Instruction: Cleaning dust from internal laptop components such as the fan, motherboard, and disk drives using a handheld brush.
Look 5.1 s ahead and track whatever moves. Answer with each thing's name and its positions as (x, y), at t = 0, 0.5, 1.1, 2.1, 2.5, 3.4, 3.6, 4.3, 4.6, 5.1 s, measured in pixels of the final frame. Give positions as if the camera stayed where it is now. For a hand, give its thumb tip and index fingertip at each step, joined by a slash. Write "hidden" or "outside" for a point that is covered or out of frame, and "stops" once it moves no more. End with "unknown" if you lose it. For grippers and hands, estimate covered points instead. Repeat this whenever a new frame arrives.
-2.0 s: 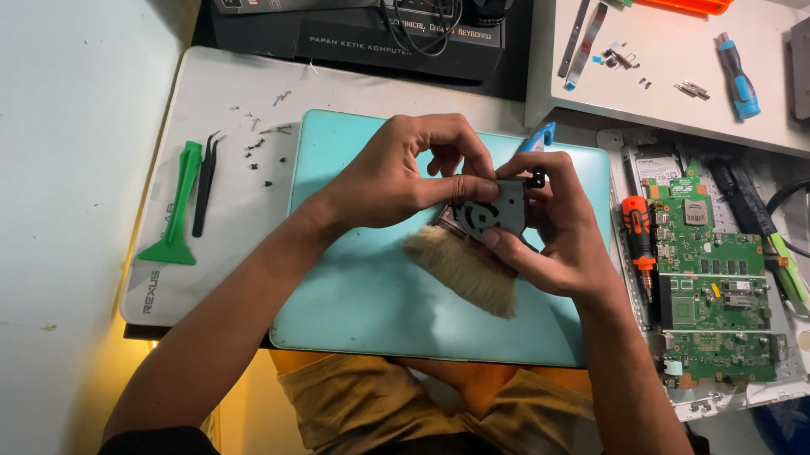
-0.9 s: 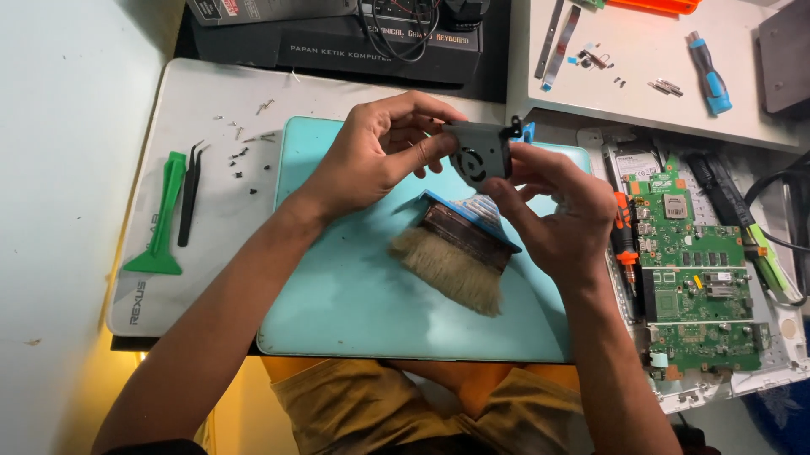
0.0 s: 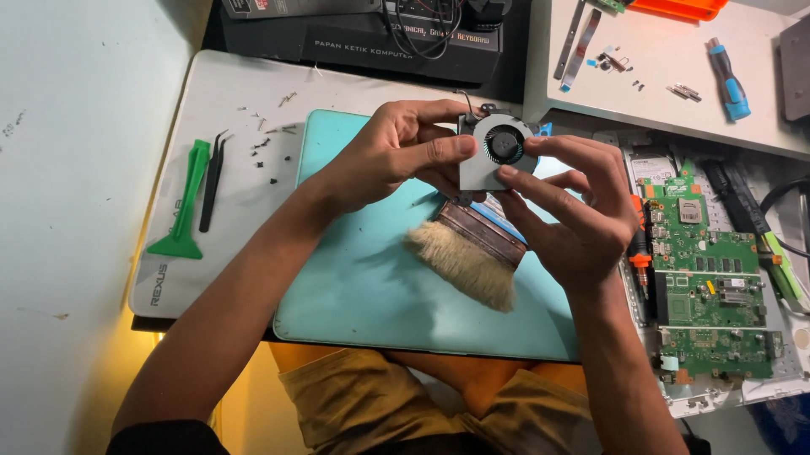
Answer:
small silver laptop cooling fan: (495, 152) (499, 166) (498, 152) (492, 168) (504, 157) (501, 198) (500, 195) (469, 138) (461, 156) (447, 167)
blue-handled paint brush: (485, 225) (485, 225) (485, 225) (485, 225) (485, 225) (485, 225) (485, 225) (577, 145) (545, 156) (504, 167)
left hand: (468, 153)/(489, 136) (468, 159)/(491, 149) (471, 153)/(479, 137) (476, 181)/(478, 162) (478, 167)/(489, 133) (481, 192)/(490, 173) (476, 183)/(496, 168) (464, 130)/(467, 111) (464, 137)/(471, 133) (455, 142)/(466, 128)
right hand: (498, 184)/(507, 175) (497, 191)/(509, 183) (497, 185)/(502, 189) (474, 218)/(484, 205) (504, 190)/(530, 188) (539, 183)/(533, 171) (546, 176)/(529, 187) (559, 153)/(611, 118) (530, 174)/(559, 140) (496, 174)/(524, 149)

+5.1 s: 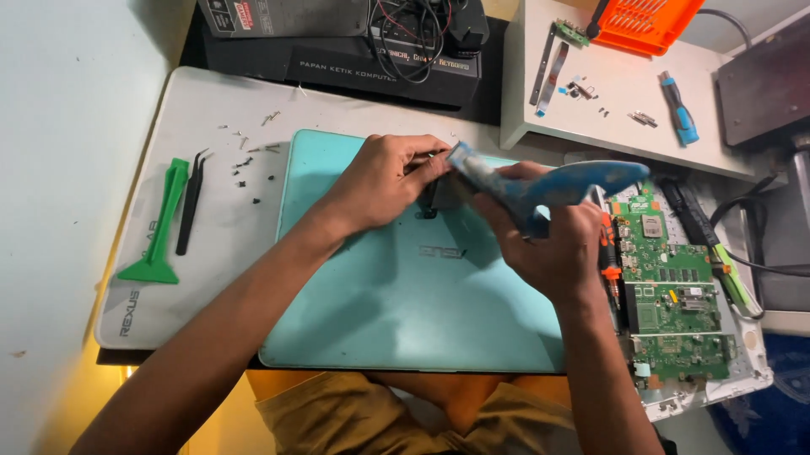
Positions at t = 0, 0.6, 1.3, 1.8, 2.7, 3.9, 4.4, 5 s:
small silver laptop cooling fan: (438, 190) (436, 192) (451, 187) (441, 195) (439, 199) (417, 192) (416, 190) (430, 185)
blue-handled paint brush: (506, 192) (488, 184) (529, 163) (465, 189) (503, 204) (448, 187) (418, 184) (456, 141)
left hand: (445, 167)/(455, 153) (438, 158)/(444, 174) (446, 168)/(449, 170) (442, 168)/(443, 174) (438, 175)/(447, 178) (415, 161)/(420, 180) (416, 156)/(422, 173) (423, 161)/(424, 168)
right hand: (486, 196)/(511, 173) (486, 200)/(496, 177) (520, 170)/(547, 148) (477, 212)/(491, 192) (487, 214)/(499, 192) (459, 204)/(463, 181) (448, 200)/(441, 182) (485, 146)/(482, 134)

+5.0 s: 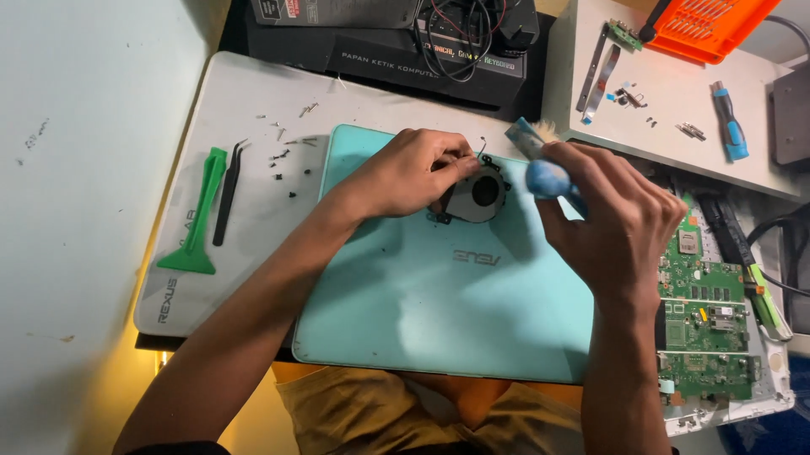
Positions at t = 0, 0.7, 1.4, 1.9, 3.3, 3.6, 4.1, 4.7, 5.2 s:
small silver laptop cooling fan: (476, 193) (464, 199) (462, 196) (472, 195) (461, 201) (472, 195) (468, 199) (482, 183) (467, 169)
blue-handled paint brush: (544, 164) (519, 196) (502, 209) (601, 167) (500, 201) (596, 166) (531, 197) (612, 162) (500, 245)
left hand: (473, 169)/(471, 175) (454, 177)/(458, 175) (469, 171)/(465, 172) (471, 172)/(463, 178) (453, 181)/(460, 175) (486, 170)/(462, 179) (463, 170)/(460, 175) (472, 161)/(475, 167) (475, 135)/(478, 145)
right hand: (541, 159)/(543, 148) (501, 207)/(520, 177) (495, 229)/(499, 198) (563, 172)/(608, 143) (494, 214)/(504, 194) (566, 165)/(614, 144) (516, 210)/(534, 180) (592, 157)/(643, 125) (480, 225)/(504, 208)

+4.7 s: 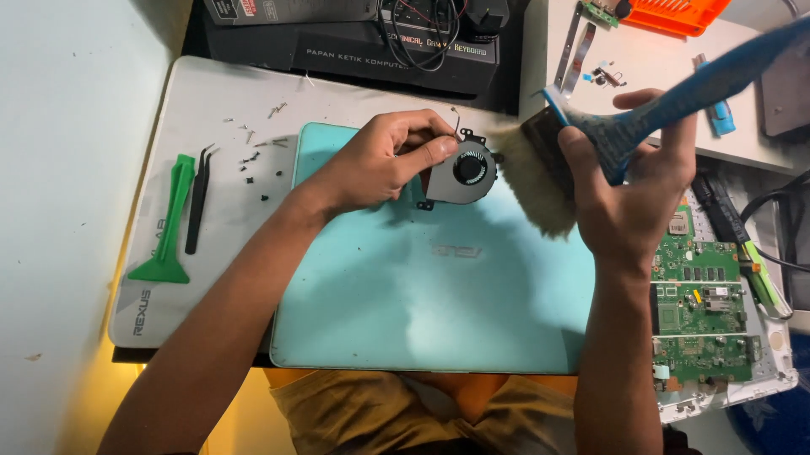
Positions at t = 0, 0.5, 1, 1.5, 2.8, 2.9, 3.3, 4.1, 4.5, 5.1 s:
small silver laptop cooling fan: (461, 172) (443, 158) (462, 186) (496, 202) (380, 216) (380, 216) (380, 216) (629, 344) (757, 224) (677, 139)
blue-handled paint brush: (595, 142) (488, 235) (491, 229) (497, 237) (498, 256) (513, 273) (534, 291) (566, 293) stops
left hand: (451, 149)/(456, 156) (449, 122)/(456, 133) (463, 133)/(474, 143) (486, 192)/(475, 170) (411, 98)/(418, 85) (427, 121)/(424, 111) (378, 192)/(377, 113) (580, 358)/(661, 339) (561, 294)/(568, 241) (572, 284)/(563, 234)
right hand: (575, 138)/(625, 100) (465, 215)/(492, 197) (492, 203)/(477, 181) (501, 174)/(497, 179) (455, 267)/(524, 240) (469, 282)/(535, 266) (519, 275)/(568, 240) (596, 353)/(634, 295) (733, 240)/(781, 198) (694, 147)/(708, 121)

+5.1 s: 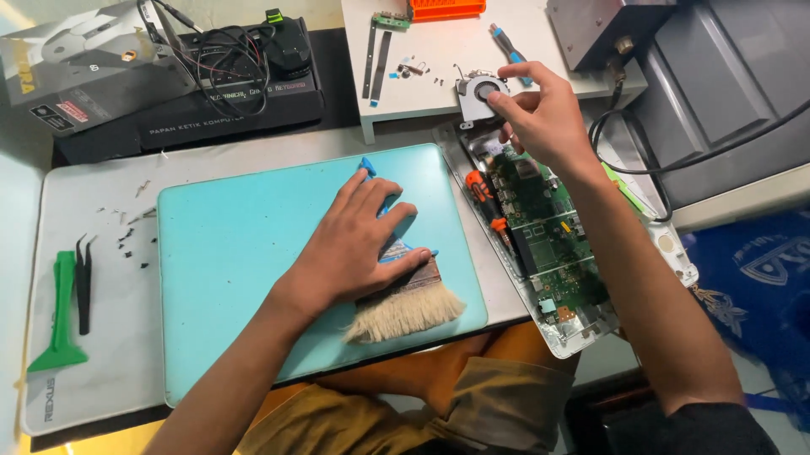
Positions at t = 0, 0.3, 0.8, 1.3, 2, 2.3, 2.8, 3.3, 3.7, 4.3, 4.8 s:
small silver laptop cooling fan: (481, 97) (482, 87) (477, 75) stops
blue-handled paint brush: (392, 257) (392, 257) (392, 257) (392, 257) (659, 334) (648, 342) (654, 348) (584, 328) (616, 258) (488, 265) (374, 222)
green laptop motherboard: (553, 227) (553, 227) (553, 227) (553, 227) (553, 227) (567, 229) (618, 245) (398, 244) (294, 239) (334, 242) (341, 247)
left hand: (428, 251)/(407, 212) (429, 251)/(410, 213) (428, 252)/(409, 214) (435, 345)/(388, 238) (556, 234)/(525, 164) (550, 217)/(502, 160) (591, 209)/(576, 170) (333, 180)/(323, 155) (223, 182)/(221, 162) (297, 189)/(274, 166) (305, 185)/(276, 170)
right hand: (493, 99)/(498, 74) (493, 88)/(498, 74) (501, 94)/(501, 70) (552, 378)/(542, 343) (637, 357)/(634, 333) (634, 361)/(628, 349) (641, 372)/(627, 319) (574, 360)/(555, 311) (617, 267)/(625, 219) (485, 286)/(495, 238) (354, 252)/(345, 212)

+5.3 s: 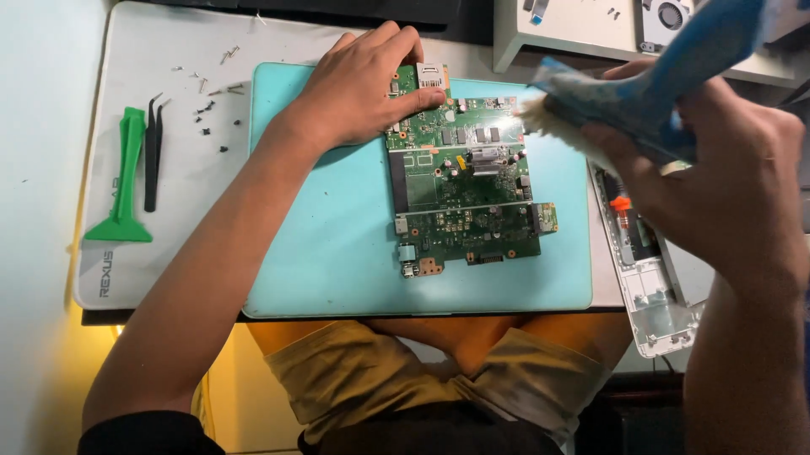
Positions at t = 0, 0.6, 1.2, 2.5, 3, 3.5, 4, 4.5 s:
blue-handled paint brush: (614, 107) (615, 140) (616, 146) (614, 142) (623, 134) (437, 51) (468, 11) (420, 55)
left hand: (439, 96)/(409, 66) (443, 163)/(456, 82) (439, 162)/(453, 86) (448, 129)/(453, 88) (422, 98)/(446, 54) (386, 77)/(394, 77) (385, 70)/(408, 67) (373, 155)/(378, 89)
right hand: (605, 120)/(629, 68) (594, 160)/(614, 114) (590, 168)/(611, 121) (590, 161)/(614, 113) (602, 152)/(626, 100) (437, 64)/(443, 35) (465, 25)/outside (425, 73)/(410, 31)

